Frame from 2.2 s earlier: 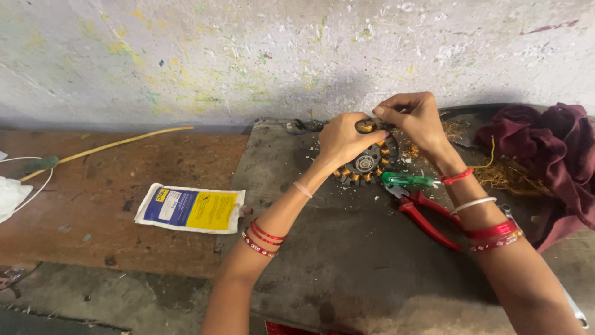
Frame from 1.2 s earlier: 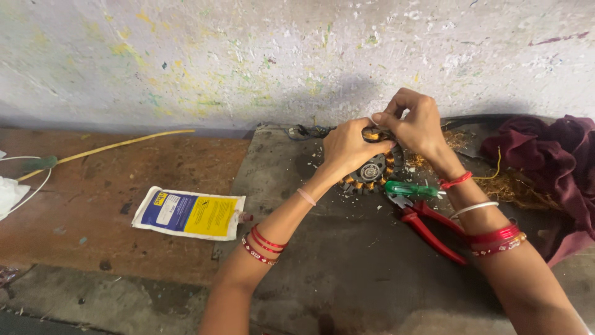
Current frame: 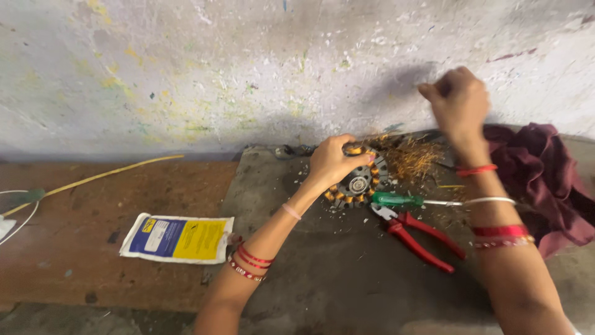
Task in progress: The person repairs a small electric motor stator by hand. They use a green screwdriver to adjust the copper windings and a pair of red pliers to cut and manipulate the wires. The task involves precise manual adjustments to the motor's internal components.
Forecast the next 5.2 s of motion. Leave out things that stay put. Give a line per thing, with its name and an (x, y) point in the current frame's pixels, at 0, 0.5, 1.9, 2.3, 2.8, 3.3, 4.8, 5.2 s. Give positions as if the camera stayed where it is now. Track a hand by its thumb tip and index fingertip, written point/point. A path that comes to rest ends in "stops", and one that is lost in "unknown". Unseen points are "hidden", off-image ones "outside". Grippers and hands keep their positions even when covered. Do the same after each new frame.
left hand: (374, 159)/(356, 145) (366, 142)/(365, 140) (354, 127)/(354, 131) (346, 123)/(347, 123) (353, 146)/(348, 147) (351, 140)/(353, 141) (360, 153)/(357, 127) (353, 162)/(357, 145)
right hand: (415, 91)/(430, 96) (413, 155)/(409, 145) (362, 152)/(363, 147) (365, 152)/(364, 148) (369, 142)/(366, 137) (362, 157)/(354, 146) (371, 157)/(364, 149) (373, 151)/(369, 143)

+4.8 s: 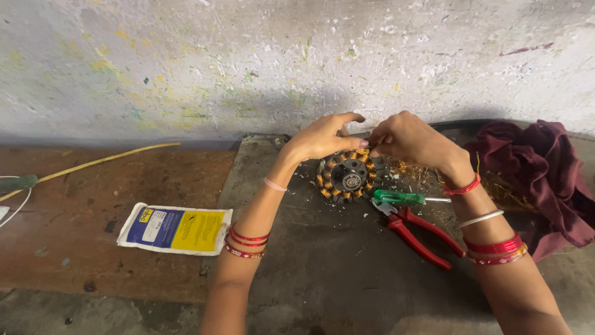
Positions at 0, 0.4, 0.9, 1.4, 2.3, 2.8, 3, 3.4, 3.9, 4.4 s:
left hand: (362, 149)/(359, 121) (354, 158)/(359, 140) (363, 145)/(361, 138) (367, 127)/(363, 126) (366, 157)/(357, 140) (365, 156)/(357, 146) (370, 159)/(362, 147) (377, 160)/(361, 143) (376, 159)/(361, 140) (377, 158)/(361, 146)
right hand: (373, 154)/(367, 145) (376, 148)/(372, 139) (383, 129)/(381, 123) (366, 150)/(363, 133) (356, 130)/(357, 137) (428, 125)/(427, 123) (416, 156)/(408, 133) (381, 147)/(376, 135) (367, 139)/(370, 135) (363, 136)/(367, 137)

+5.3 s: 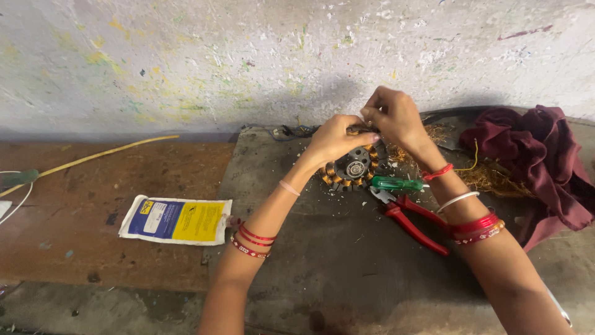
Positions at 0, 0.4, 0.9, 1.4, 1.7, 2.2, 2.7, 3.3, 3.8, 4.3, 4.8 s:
left hand: (375, 141)/(366, 132) (364, 123)/(366, 124) (360, 118)/(364, 118) (371, 142)/(372, 130) (371, 143)/(371, 126) (372, 144)/(369, 122) (367, 141)/(359, 132) (370, 144)/(357, 132) (372, 142)/(359, 130) (372, 147)/(359, 127) (370, 146)/(365, 133)
right hand: (367, 109)/(373, 108) (386, 110)/(387, 111) (371, 142)/(374, 131) (373, 137)/(376, 131) (374, 118)/(378, 118) (374, 133)/(368, 121) (371, 126)/(370, 120) (364, 129)/(363, 122) (391, 93)/(393, 93) (423, 129)/(424, 117) (428, 118)/(418, 121)

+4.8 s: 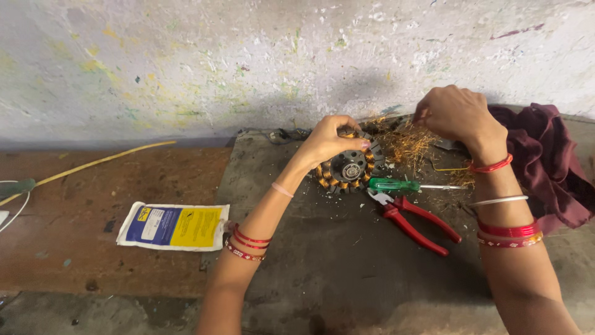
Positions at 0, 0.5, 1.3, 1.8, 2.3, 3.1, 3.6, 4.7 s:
right hand: (423, 117)/(413, 120) (374, 142)/(369, 135) (369, 143)/(363, 128) (366, 143)/(364, 129) (380, 128)/(369, 125) (370, 142)/(368, 132) (388, 122)/(382, 120) (373, 140)/(369, 134)

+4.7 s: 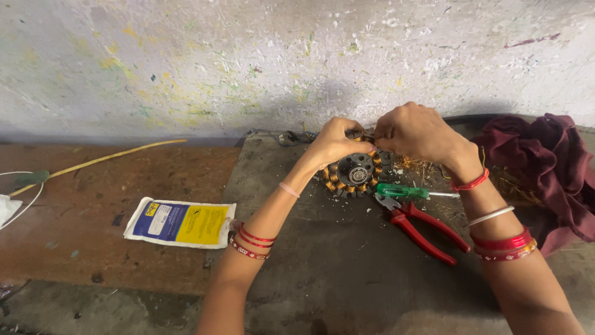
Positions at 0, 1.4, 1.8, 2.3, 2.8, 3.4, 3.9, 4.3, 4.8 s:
left hand: (370, 151)/(366, 141) (373, 153)/(362, 137) (373, 153)/(362, 138) (369, 151)/(367, 141) (370, 150)/(365, 138) (373, 150)/(368, 139) (373, 151)/(365, 138) (374, 153)/(352, 108) (375, 148)/(357, 113)
right hand: (382, 144)/(379, 138) (380, 144)/(378, 134) (381, 146)/(379, 137) (380, 143)/(379, 139) (410, 118)/(409, 114) (377, 138)/(374, 129) (419, 101)/(419, 104) (374, 127)/(376, 125) (365, 130)/(367, 126)

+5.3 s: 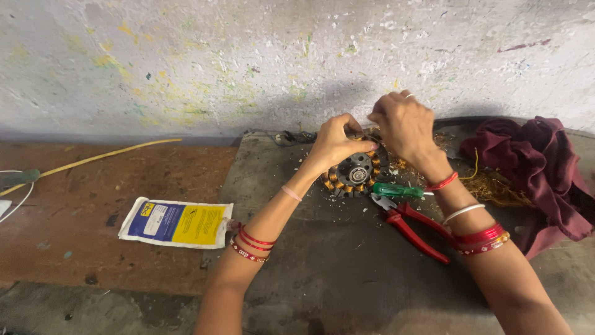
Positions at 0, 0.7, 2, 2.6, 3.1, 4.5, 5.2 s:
left hand: (372, 149)/(358, 135) (371, 161)/(363, 137) (369, 151)/(364, 137) (371, 155)/(364, 136) (372, 155)/(365, 135) (371, 152)/(368, 138) (366, 148)/(362, 136)
right hand: (372, 116)/(381, 116) (404, 144)/(398, 134) (454, 139)/(451, 128) (391, 139)/(386, 132) (378, 146)/(377, 140) (454, 135)/(459, 131) (381, 145)/(379, 136)

